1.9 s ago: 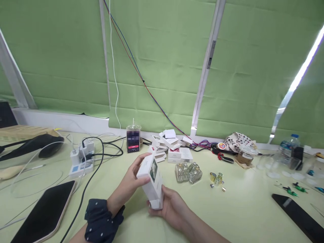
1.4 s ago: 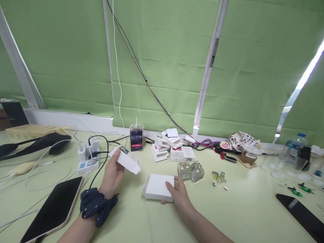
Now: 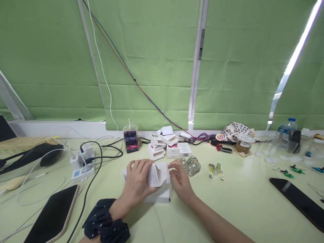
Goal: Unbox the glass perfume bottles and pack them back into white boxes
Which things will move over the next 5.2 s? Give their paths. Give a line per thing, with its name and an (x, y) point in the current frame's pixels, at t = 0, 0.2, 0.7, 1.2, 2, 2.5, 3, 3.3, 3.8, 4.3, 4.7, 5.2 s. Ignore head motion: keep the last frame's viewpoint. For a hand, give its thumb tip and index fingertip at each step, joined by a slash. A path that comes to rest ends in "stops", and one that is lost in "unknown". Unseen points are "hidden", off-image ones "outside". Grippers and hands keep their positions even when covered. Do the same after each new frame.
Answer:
white perfume carton with flower picture: (152, 175) (151, 175) (159, 120) (171, 136) stops
plain white inner box: (158, 194) (158, 194) (153, 189) (155, 188) (151, 183) (144, 149) hidden hidden hidden hidden hidden hidden
pink glass perfume bottle: hidden hidden hidden hidden (155, 196) (162, 208) (168, 200) (176, 183) (180, 192) (179, 186) (181, 181) (181, 181)
gold perfume cap: hidden hidden hidden hidden (144, 197) (151, 210) (160, 194) (177, 172) (184, 179) (193, 170) (200, 213) (203, 182)
left hand: (156, 181)/(156, 164) (158, 182)/(153, 166) (157, 127)/(162, 123) (159, 186)/(164, 167) (149, 172)/(146, 180) (138, 145)/(138, 146) (165, 130)/(168, 132) (173, 199)/(174, 169) (181, 201)/(185, 187) (184, 191)/(182, 169) (191, 218)/(203, 207) (177, 183)/(175, 177)
right hand: (171, 174)/(170, 167) (167, 177)/(167, 167) (158, 209)/(153, 187) (161, 198)/(160, 178) (152, 202)/(150, 190) (156, 220)/(154, 205) (163, 208)/(161, 193) (173, 183)/(172, 173) (179, 181)/(184, 186) (186, 167)/(185, 171) (199, 226)/(192, 209) (202, 183)/(202, 182)

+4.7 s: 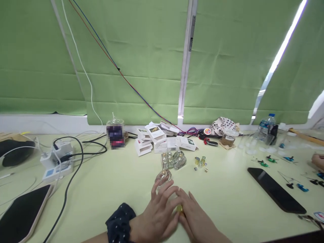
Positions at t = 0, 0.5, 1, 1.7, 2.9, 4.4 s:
pink glass perfume bottle: (164, 178) (164, 178) (165, 175) (174, 169) (180, 168) (180, 168)
gold perfume cap: (180, 209) (186, 177) (188, 171) (190, 173) hidden (197, 172)
white perfume carton with flower picture: (160, 140) (160, 140) (160, 140) (160, 140) (158, 139) (140, 181)
left hand: (172, 214)/(184, 203) (160, 180)/(159, 174) (166, 181)/(157, 158) (177, 175)/(166, 155) (166, 146)/(161, 140) (146, 188)/(151, 166)
right hand: (180, 220)/(174, 205) (186, 179)/(186, 178) (188, 175)/(185, 169) (189, 173)/(187, 174) (190, 168)/(187, 167) (149, 183)/(152, 170)

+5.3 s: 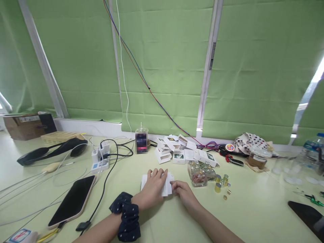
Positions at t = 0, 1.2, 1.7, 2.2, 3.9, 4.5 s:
white perfume carton with flower picture: (156, 184) (159, 167) (151, 161) (151, 162) hidden hidden
plain white inner box: hidden (175, 192) (173, 183) (175, 183) (175, 179) (174, 176)
left hand: (163, 194)/(170, 172) (173, 185)/(180, 178) (159, 178)/(176, 169) (157, 154)/(153, 151) (172, 127)/(170, 131) (170, 191)/(175, 172)
right hand: (174, 189)/(174, 192) (174, 179)/(170, 178) (175, 177)/(173, 175) (177, 177)/(179, 177) (179, 178)/(181, 174) (186, 171)/(180, 175)

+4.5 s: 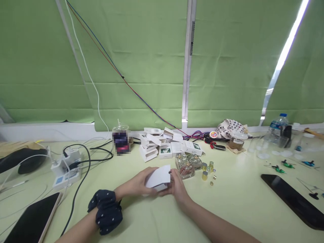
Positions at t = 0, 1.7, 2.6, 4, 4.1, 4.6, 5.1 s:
plain white inner box: (159, 178) (144, 121) (153, 125) stops
greenish glass perfume bottle: hidden (158, 194) (172, 187) (169, 177) (167, 176) (171, 173) (171, 171)
gold perfume cap: hidden (172, 190) (174, 178) (189, 179) (192, 182) stops
left hand: (156, 194)/(161, 171) (138, 123)/(138, 119) (184, 194)/(182, 175) (170, 178)/(169, 168) (171, 178)/(167, 166) (175, 182)/(169, 165) (174, 182)/(169, 165)
right hand: (172, 169)/(167, 173) (158, 191)/(164, 186) (170, 178)/(173, 176) (188, 184)/(184, 182) (195, 186)/(189, 182) (193, 187)/(188, 185) (194, 187)/(190, 185)

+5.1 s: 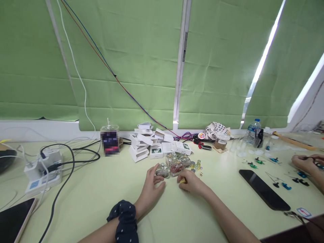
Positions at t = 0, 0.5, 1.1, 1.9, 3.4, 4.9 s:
white perfume carton with flower picture: (156, 152) (156, 152) (156, 152) (156, 152) (146, 167) (139, 167)
left hand: (164, 180)/(160, 164) (163, 181)/(160, 163) (161, 181)/(160, 164) (161, 182)/(159, 167) (145, 176)/(144, 172) (161, 174)/(165, 164)
right hand: (182, 185)/(179, 183) (186, 184)/(185, 181) (182, 181)/(178, 185) (183, 183)/(182, 181) (160, 192)/(154, 188) (182, 167)/(176, 165)

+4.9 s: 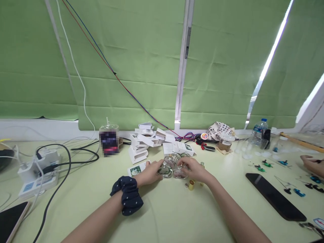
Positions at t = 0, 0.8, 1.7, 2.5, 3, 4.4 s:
pink glass perfume bottle: (180, 172) (178, 171) (181, 169) (165, 158) (164, 159) (162, 158)
clear glass perfume bottle: (172, 160) (172, 160) (180, 158) (179, 160) (179, 161) (175, 158)
left hand: (161, 177)/(166, 166) (166, 176)/(166, 165) (168, 160)/(171, 157) (158, 154)/(160, 147) (167, 172)/(170, 168) (170, 169)/(172, 165)
right hand: (185, 170)/(178, 167) (175, 169)/(177, 165) (191, 157)/(185, 156) (173, 156)/(167, 153) (174, 156)/(176, 155) (179, 149)/(177, 150)

